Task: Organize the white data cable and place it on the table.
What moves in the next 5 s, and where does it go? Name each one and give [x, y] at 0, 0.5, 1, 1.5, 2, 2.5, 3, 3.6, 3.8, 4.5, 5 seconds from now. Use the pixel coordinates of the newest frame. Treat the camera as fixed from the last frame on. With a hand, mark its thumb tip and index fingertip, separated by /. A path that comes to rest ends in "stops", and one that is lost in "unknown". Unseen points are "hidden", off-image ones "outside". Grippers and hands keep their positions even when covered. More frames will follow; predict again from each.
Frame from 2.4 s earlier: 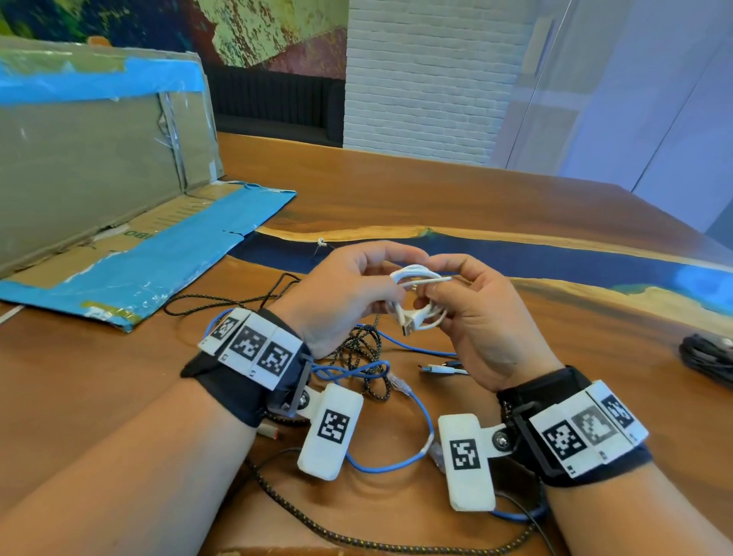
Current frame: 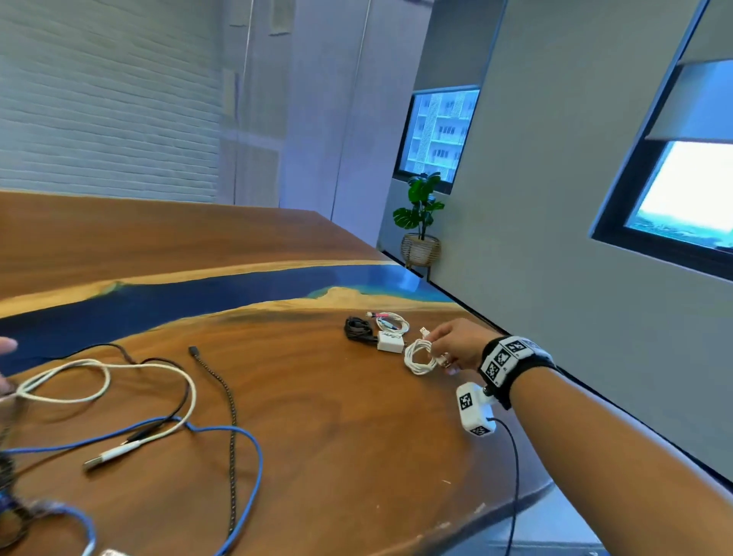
off-white data cable: [114, 390] [114, 390] [85, 391] outside outside outside outside outside outside outside [36, 423]

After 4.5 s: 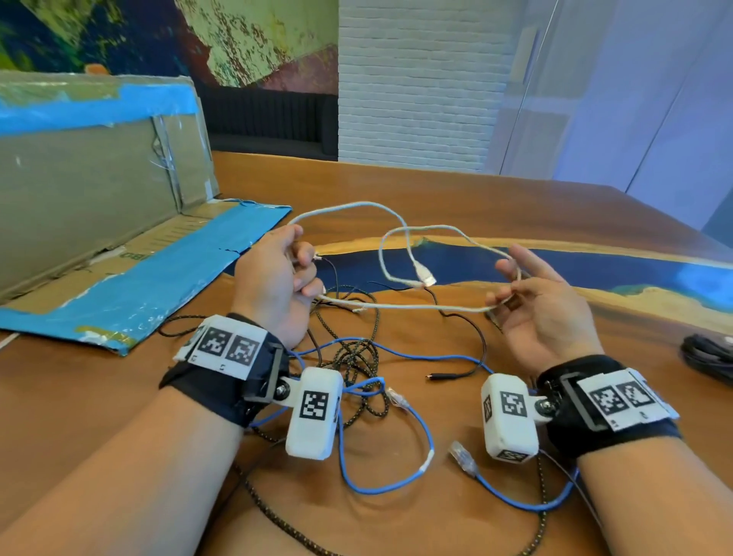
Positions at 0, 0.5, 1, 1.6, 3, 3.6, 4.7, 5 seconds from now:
off-white data cable: [395, 261] [409, 336] [409, 303] [427, 304] [390, 283] [434, 315] [426, 301] [386, 257]
left hand: [289, 231]/[301, 233] [302, 230]/[329, 223] [320, 225]/[332, 212] [360, 245]/[373, 274] [363, 243]/[398, 233] [403, 288]/[419, 324] [408, 289]/[425, 325] [343, 226]/[389, 223]
right hand: [511, 286]/[506, 248] [519, 284]/[509, 259] [471, 267]/[449, 255] [503, 247]/[489, 238] [428, 296]/[408, 279] [466, 263]/[450, 250] [451, 267]/[448, 255] [430, 297]/[413, 279]

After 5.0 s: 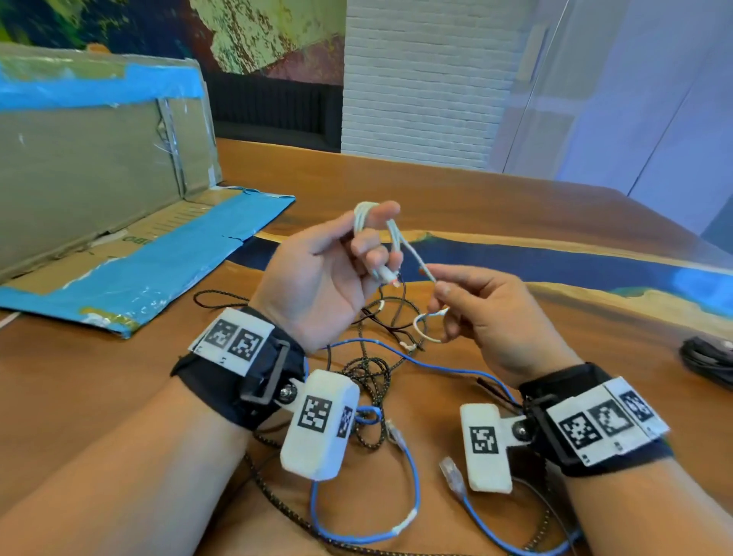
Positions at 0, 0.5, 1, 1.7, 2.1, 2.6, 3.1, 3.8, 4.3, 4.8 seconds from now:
off-white data cable: [392, 250] [388, 278] [405, 280] [413, 301] [407, 301] [398, 298] [410, 300] [407, 289] [396, 299] [405, 301]
left hand: [355, 215]/[401, 213] [386, 256]/[412, 263] [393, 273]/[407, 285] [411, 274]/[426, 331] [398, 256]/[398, 301] [389, 251]/[396, 298] [408, 257]/[409, 302] [394, 248]/[407, 292] [385, 255]/[384, 269] [396, 259]/[421, 274]
right hand: [437, 290]/[421, 271] [407, 322]/[387, 315] [437, 282]/[431, 266] [447, 272]/[437, 282] [429, 272]/[419, 271] [403, 304]/[405, 287] [401, 314]/[396, 279] [407, 295]/[431, 280] [426, 286]/[425, 279] [447, 273]/[438, 266]

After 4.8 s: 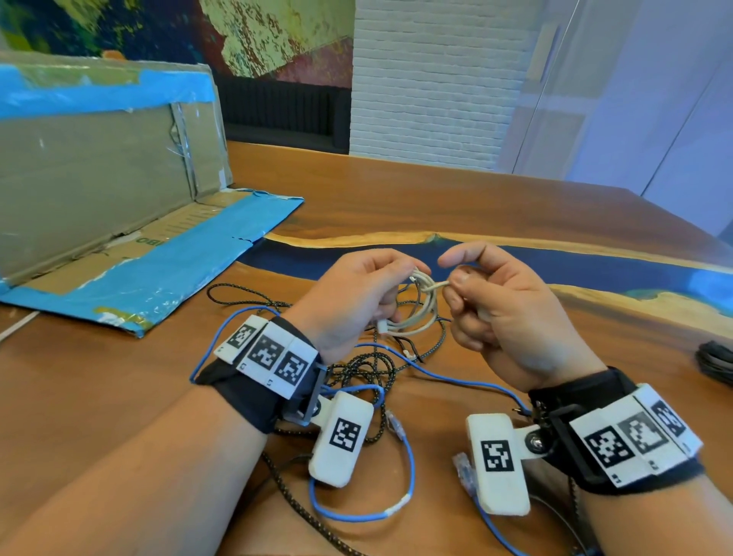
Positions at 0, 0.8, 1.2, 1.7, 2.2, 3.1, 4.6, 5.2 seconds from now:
off-white data cable: [413, 303] [394, 282] [398, 281] [406, 280] [414, 293] [413, 289] hidden outside
left hand: [404, 260]/[429, 275] [404, 270]/[412, 268] [402, 261]/[408, 253] [395, 251]/[401, 262] [396, 246]/[414, 267] [395, 275]/[411, 261] unknown
right hand: [456, 275]/[446, 268] [438, 283]/[422, 280] [424, 298]/[418, 302] [441, 278]/[439, 289] [445, 274]/[435, 279] [442, 294]/[431, 268] unknown

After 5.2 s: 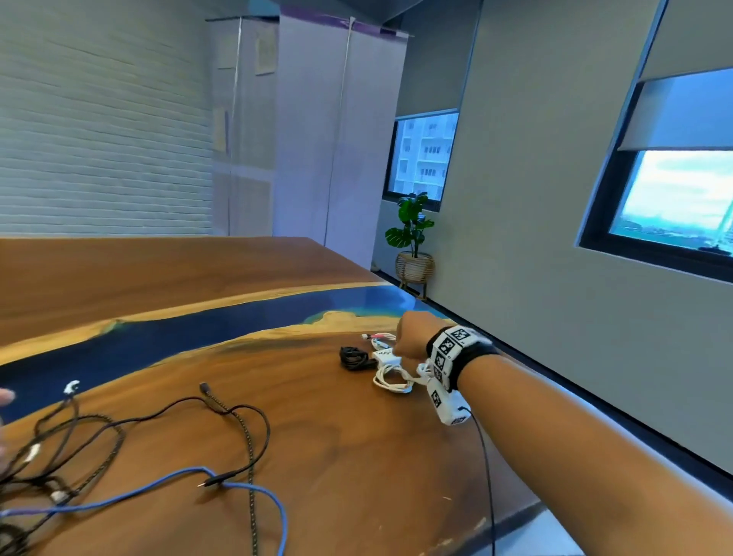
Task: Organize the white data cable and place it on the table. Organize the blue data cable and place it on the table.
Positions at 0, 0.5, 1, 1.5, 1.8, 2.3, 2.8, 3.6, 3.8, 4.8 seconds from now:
blue data cable: [189, 481] [189, 481] [119, 461] [74, 428] [73, 474] [46, 463] [55, 451] [45, 488] [53, 482] [67, 430]
thin black cable: [137, 430] [137, 430] [137, 430] [137, 430] [137, 430] [137, 430] [137, 430] [3, 464] [6, 459] [10, 434]

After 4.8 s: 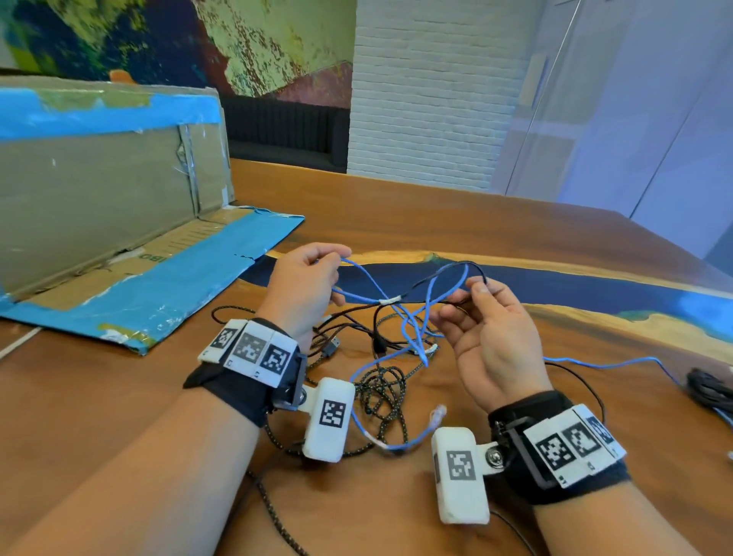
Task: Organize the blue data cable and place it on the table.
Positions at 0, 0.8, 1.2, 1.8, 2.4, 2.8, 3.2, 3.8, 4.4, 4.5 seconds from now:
blue data cable: [407, 327] [400, 323] [402, 322] [487, 294] [434, 300] [418, 303] [409, 276] [399, 302] [426, 322] [424, 316]
thin black cable: [395, 315] [380, 313] [374, 320] [335, 306] [382, 339] stops
left hand: [329, 254]/[351, 251] [347, 254]/[371, 243] [395, 298]/[403, 296] [354, 265]/[346, 241] [413, 292]/[411, 313] [375, 283]/[391, 279] [328, 237]/[340, 218] [342, 245]/[367, 225] [399, 281]/[392, 301] [386, 268]/[380, 288]
right hand: [477, 283]/[467, 282] [438, 293]/[436, 291] [416, 305]/[418, 289] [489, 276]/[488, 253] [432, 290]/[426, 287] [428, 298]/[426, 293] [448, 297]/[440, 278] [478, 272]/[462, 267] [442, 284]/[430, 281] [442, 283]/[432, 280]

